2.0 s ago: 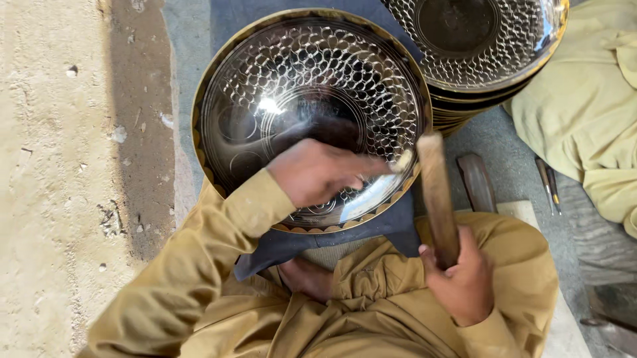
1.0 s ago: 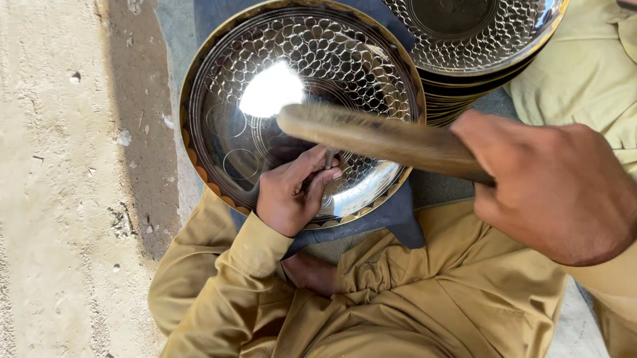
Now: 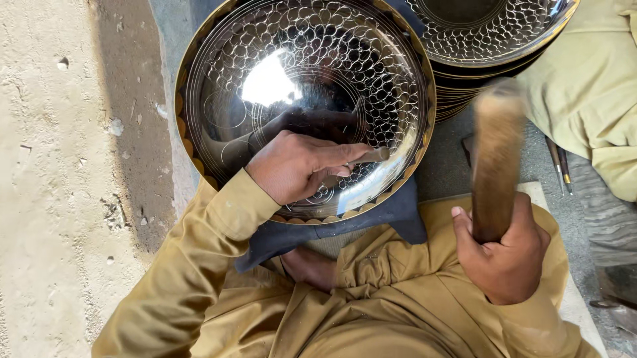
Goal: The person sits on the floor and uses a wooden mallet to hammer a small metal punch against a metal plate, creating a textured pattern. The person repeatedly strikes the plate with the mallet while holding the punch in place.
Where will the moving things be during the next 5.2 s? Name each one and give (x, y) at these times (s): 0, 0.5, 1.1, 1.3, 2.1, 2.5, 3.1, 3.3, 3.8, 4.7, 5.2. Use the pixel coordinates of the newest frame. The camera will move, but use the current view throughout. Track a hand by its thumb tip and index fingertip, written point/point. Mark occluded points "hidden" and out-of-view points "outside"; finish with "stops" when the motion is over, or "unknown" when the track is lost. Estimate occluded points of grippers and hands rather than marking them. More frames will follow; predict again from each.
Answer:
wooden mallet stick: (496, 164) (394, 134) (441, 182) (415, 212) (365, 107) (383, 143) (415, 220) (439, 197) (410, 140) (415, 166) (398, 224)
small metal punch: (366, 157) (324, 149) (357, 164) (370, 182) (302, 150) (319, 155) (361, 187) (330, 152) (329, 157) (330, 160) (353, 202)
left hand: (335, 170)/(365, 148) (320, 161)/(324, 136) (321, 175)/(358, 156) (330, 175)/(372, 166) (311, 166)/(308, 143) (312, 175)/(318, 152) (314, 175)/(363, 175) (321, 177)/(344, 149) (307, 172)/(327, 144) (319, 177)/(332, 150) (316, 198)/(352, 187)
right hand: (453, 214)/(482, 196) (463, 175)/(458, 132) (442, 232)/(457, 211) (420, 239)/(439, 221) (450, 177)/(444, 138) (451, 192)/(449, 157) (404, 241)/(426, 225) (410, 235)/(434, 219) (442, 202)/(449, 163) (437, 223)/(446, 188) (391, 237)/(407, 222)

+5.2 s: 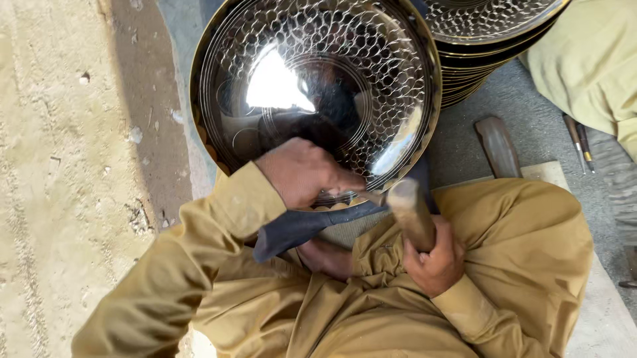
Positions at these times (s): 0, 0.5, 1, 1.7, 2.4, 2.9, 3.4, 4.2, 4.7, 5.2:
wooden mallet stick: (413, 216) (444, 135) (353, 131) (359, 121) (411, 209) (391, 110) (377, 133) (401, 76) (404, 123) (435, 195)
small metal punch: (366, 195) (329, 147) (287, 160) (288, 158) (351, 182) (289, 157) (279, 164) (307, 159) (331, 152) (380, 180)
left hand: (329, 192)/(364, 180) (314, 167)/(327, 133) (306, 167)/(287, 162) (312, 171)/(297, 154) (325, 193)/(355, 174) (306, 176)/(294, 157) (304, 176)/(283, 166) (329, 173)/(312, 162) (339, 176)/(332, 149) (353, 190)/(383, 171)
right hand: (406, 230)/(423, 213) (453, 189)/(466, 157) (425, 138)/(407, 115) (451, 145)/(430, 114) (415, 243)/(429, 214) (431, 171)/(441, 128) (422, 145)/(404, 116) (457, 123)/(450, 57) (490, 159)/(468, 116) (448, 227)/(465, 209)

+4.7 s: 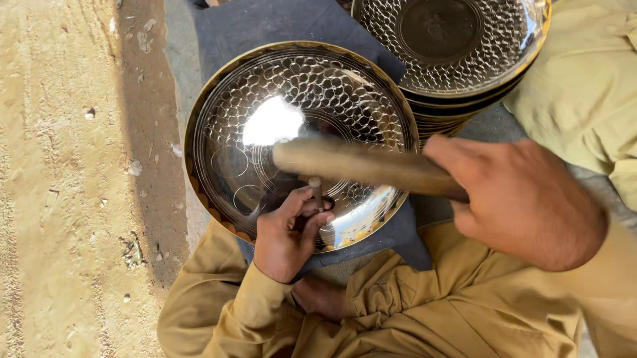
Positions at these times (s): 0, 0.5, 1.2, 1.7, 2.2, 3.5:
wooden mallet stick: (383, 169) (420, 233) (430, 249) (392, 158) (381, 158) (444, 223)
small metal punch: (317, 193) (364, 219) (373, 230) (286, 204) (296, 201) (362, 205)
left hand: (326, 215)/(319, 190) (339, 229)/(367, 212) (346, 234)/(375, 222) (317, 215)/(297, 210) (325, 217)/(308, 204) (340, 221)/(363, 196)
right hand: (463, 203)/(440, 164) (433, 265)/(449, 247) (422, 269)/(442, 255) (432, 206)/(436, 169) (420, 163)/(406, 138) (450, 266)/(464, 249)

